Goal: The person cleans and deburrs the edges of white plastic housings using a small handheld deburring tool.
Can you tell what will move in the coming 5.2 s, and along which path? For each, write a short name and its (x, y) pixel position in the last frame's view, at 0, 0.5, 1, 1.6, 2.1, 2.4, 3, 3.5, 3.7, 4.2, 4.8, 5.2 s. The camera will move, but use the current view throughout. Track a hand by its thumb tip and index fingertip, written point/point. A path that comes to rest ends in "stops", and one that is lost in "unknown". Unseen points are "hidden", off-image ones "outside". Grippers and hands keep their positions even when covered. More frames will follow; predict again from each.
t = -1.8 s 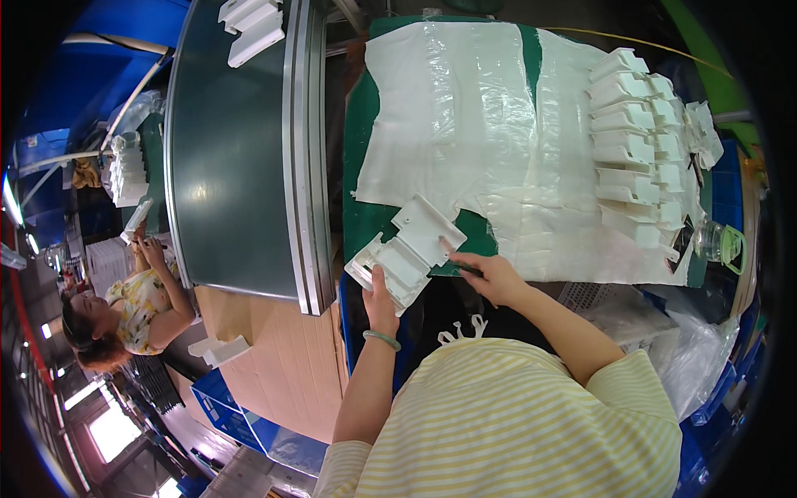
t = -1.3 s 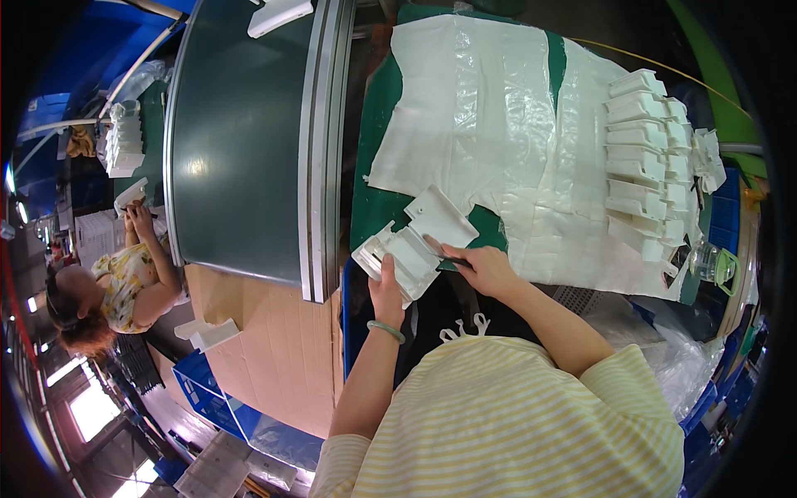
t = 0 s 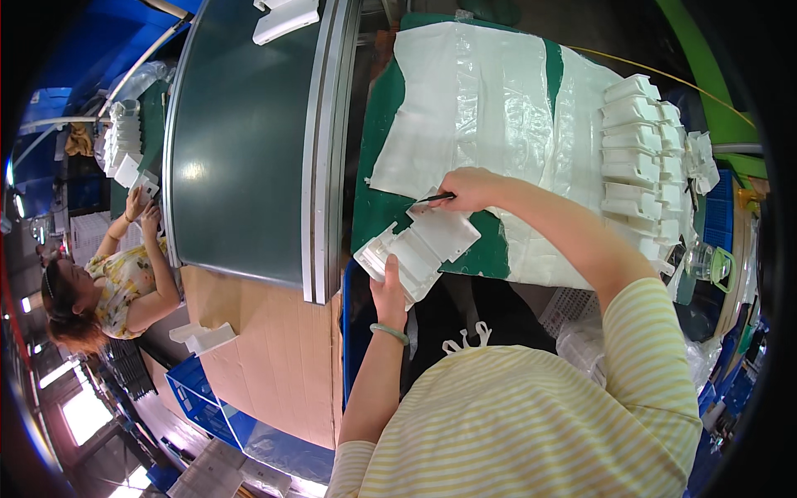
white hinged plastic housing: (418, 249) (419, 248) (414, 249) (413, 244) (384, 230) (340, 231) (247, 254) (236, 256) (240, 249) (249, 239) (271, 246) (245, 274)
black deburring knife: (437, 198) (437, 201) (448, 244) (454, 234) (534, 175) (508, 199) (378, 293) (355, 272) (459, 144) (379, 277) (335, 244) (492, 49)
slim metal file: (421, 207) (423, 207) (435, 224) (443, 217) (526, 225) stops
left hand: (391, 257)/(387, 251) (391, 258)/(385, 251) (388, 258)/(384, 251) (389, 256)/(386, 249) (428, 295)/(398, 262) (394, 303)/(341, 297) (332, 316)/(271, 334) (318, 312)/(263, 330) (319, 311)/(269, 329) (326, 303)/(280, 316) (334, 302)/(309, 308) (304, 361)/(261, 308)
right hand: (441, 207)/(448, 206) (447, 207)/(451, 205) (459, 251)/(443, 229) (465, 238)/(448, 214) (516, 197)/(494, 181) (461, 267)/(429, 197) (412, 314)/(413, 267) (383, 296)/(402, 256) (475, 162)/(490, 145) (404, 296)/(438, 269) (335, 286)/(321, 231) (442, 77)/(433, 92)

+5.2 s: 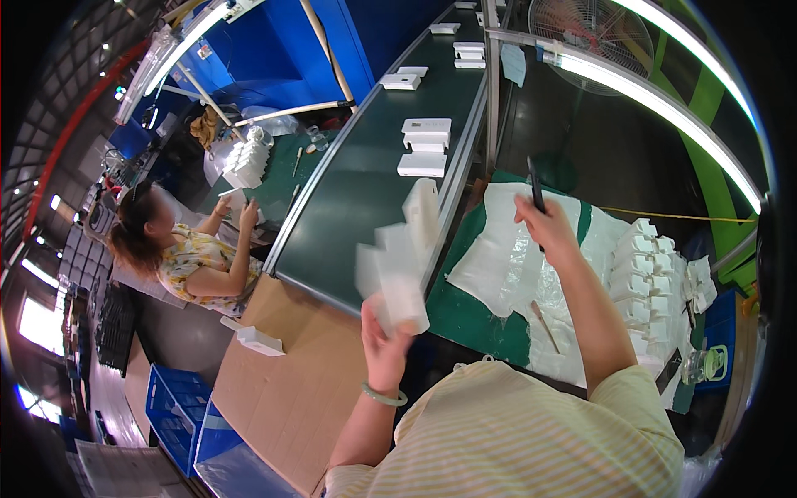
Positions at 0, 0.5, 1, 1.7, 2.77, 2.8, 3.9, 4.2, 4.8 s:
white hinged plastic housing: (401, 259) (432, 266) (418, 291) (466, 295) (624, 389) (624, 385) (630, 361) (635, 347) (635, 347)
black deburring knife: (537, 194) (532, 246) (467, 315) (586, 330) (665, 402) (666, 400) (652, 390) (655, 386) (659, 374)
left hand: (410, 320)/(388, 289) (374, 302)/(410, 284) (381, 302)/(394, 282) (414, 299)/(424, 284) (611, 405)/(608, 402) (613, 403)/(610, 400) (608, 386)/(605, 377) (613, 378)/(612, 371) (612, 335)/(606, 332)
right hand: (515, 204)/(509, 212) (515, 248)/(490, 251) (449, 322)/(444, 304) (573, 322)/(559, 327) (657, 390)/(650, 389) (661, 392)/(654, 391) (651, 380)/(643, 379) (654, 376)/(648, 375) (654, 363)/(647, 366)

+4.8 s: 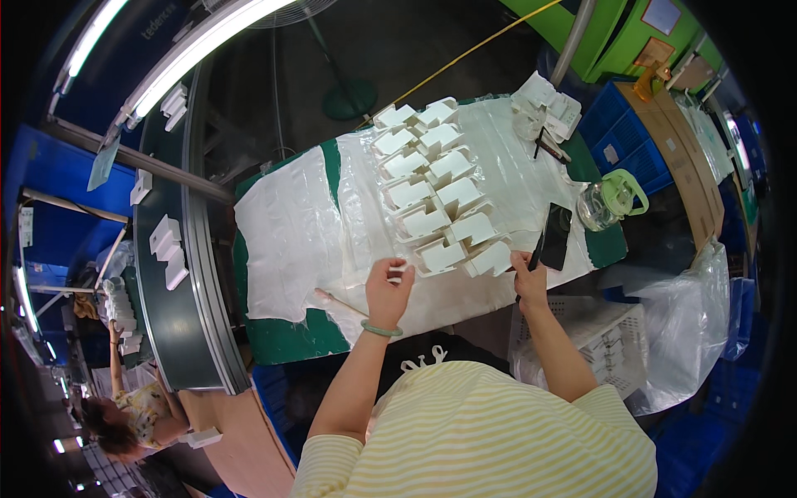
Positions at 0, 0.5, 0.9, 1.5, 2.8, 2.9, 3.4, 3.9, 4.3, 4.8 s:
white hinged plastic housing: (168, 251) (168, 251) (168, 251) (168, 251) (182, 328) (184, 325) (210, 326) (252, 323) (293, 327) (298, 327)
black deburring knife: (534, 258) (537, 263) (535, 260) hidden (187, 314) (182, 321) (171, 300) (323, 263) (360, 290) (320, 327)
slim metal file: (340, 303) (340, 303) (340, 303) (340, 303) (340, 303) (340, 303) (340, 303) (340, 303) (341, 292) (302, 320)
left hand: (414, 269)/(408, 268) (412, 254)/(411, 251) (417, 268)/(413, 260) (286, 272)/(282, 266) (198, 368)/(189, 365) (202, 365)/(192, 361) (172, 381)/(186, 340) (204, 365)/(224, 333) (259, 343)/(281, 330) (265, 343)/(283, 340)
right hand: (513, 252)/(510, 256) (519, 251)/(515, 256) (519, 248)/(515, 252) (555, 247)/(553, 246) (178, 328)/(182, 311) (177, 340)/(186, 336) (167, 327)/(182, 323) (309, 283)/(322, 271) (355, 303)/(365, 296) (319, 335)/(311, 322)

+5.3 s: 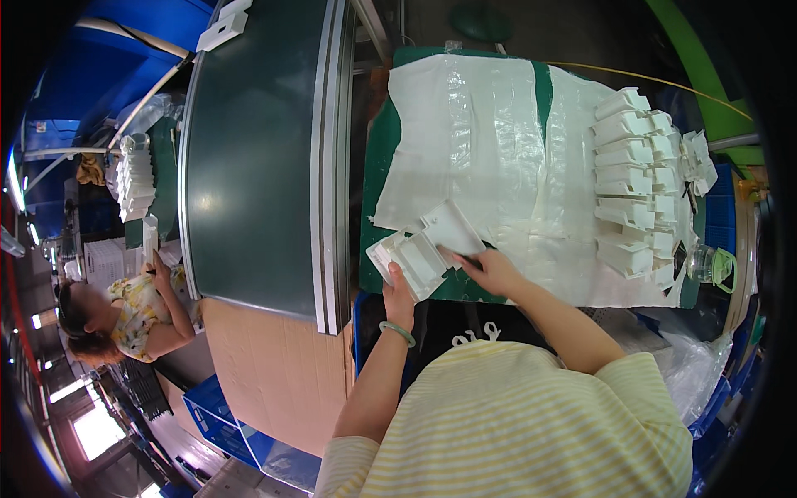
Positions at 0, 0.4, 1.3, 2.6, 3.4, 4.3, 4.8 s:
white hinged plastic housing: (425, 250) (429, 246) (376, 319) (241, 278) (225, 294) (257, 261) (270, 247)
black deburring knife: (468, 259) (463, 250) (513, 232) (340, 339) (459, 242) (387, 299) (372, 322)
slim metal file: (448, 254) (444, 243) (536, 257) stops
left hand: (391, 262)/(396, 261) (393, 259)/(398, 259) (310, 372)/(336, 302) (224, 359)/(241, 287) (263, 374)/(226, 307) (237, 347)/(253, 274) (247, 344)/(260, 272)
right hand: (466, 271)/(466, 269) (462, 259)/(463, 257) (493, 262)/(449, 254) (344, 353)/(338, 327) (436, 249)/(400, 229) (394, 317)/(371, 294) (374, 342)/(374, 305)

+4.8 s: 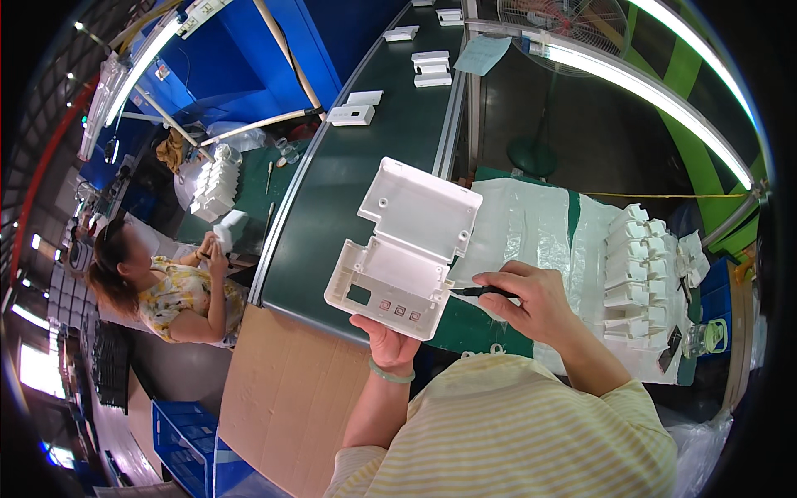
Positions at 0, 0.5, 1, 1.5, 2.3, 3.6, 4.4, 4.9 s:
white hinged plastic housing: (405, 250) (392, 266) (367, 267) (396, 268) (412, 279) (433, 269) (445, 271) (444, 271)
black deburring knife: (482, 291) (505, 245) (490, 258) (443, 305) (447, 265) (484, 276) (472, 276) (481, 274)
left hand: (346, 321)/(379, 271) (324, 329)/(370, 277) (305, 274)/(345, 237) (336, 265)/(382, 234) (359, 275)/(403, 247) (462, 316)/(423, 278) (471, 333)/(437, 299) (472, 327)/(436, 292)
right hand: (482, 303)/(483, 283) (499, 247)/(502, 253) (484, 262)/(481, 254) (453, 312)/(457, 289) (449, 271)/(455, 259) (462, 282)/(475, 287) (467, 280)/(466, 281) (476, 274)/(472, 283)

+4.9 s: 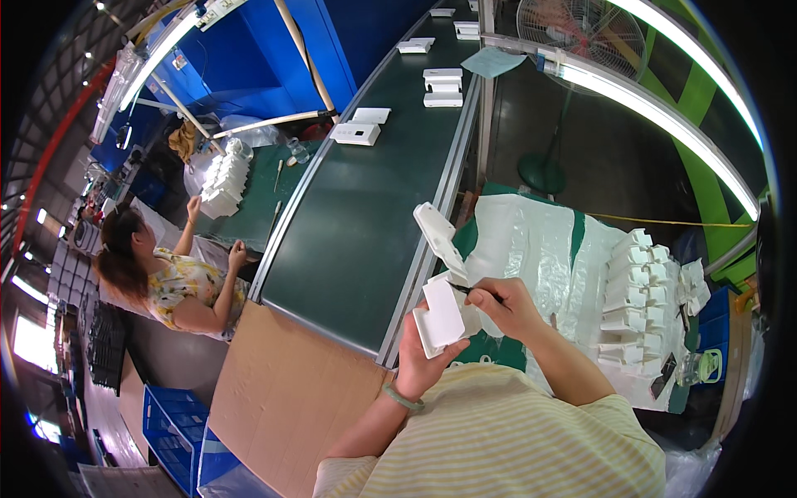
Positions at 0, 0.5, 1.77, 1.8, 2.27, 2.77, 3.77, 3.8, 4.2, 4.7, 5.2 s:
white hinged plastic housing: (442, 286) (458, 297) (466, 365) (466, 365) (463, 358) (468, 367) (464, 370) (465, 369) (459, 370) (460, 372) (464, 378)
black deburring knife: (478, 293) (493, 284) (467, 326) (466, 327) (455, 307) (460, 281) (458, 302) (460, 299) (460, 306) (454, 322) (468, 299)
left hand: (465, 343)/(433, 307) (470, 354)/(445, 314) (405, 376)/(428, 339) (404, 375)/(426, 340) (399, 363)/(426, 334) (399, 340)/(429, 327) (394, 352)/(435, 331) (398, 353)/(436, 333) (398, 354)/(425, 338) (392, 342)/(427, 337) (400, 359)/(431, 356)
right hand: (472, 293)/(469, 300) (480, 293)/(469, 279) (478, 328)/(471, 320) (477, 330)/(469, 322) (472, 320)/(473, 306) (464, 282)/(469, 287) (460, 314)/(469, 299) (460, 314)/(469, 300) (462, 315)/(461, 307) (452, 333)/(450, 324) (468, 303)/(470, 306)

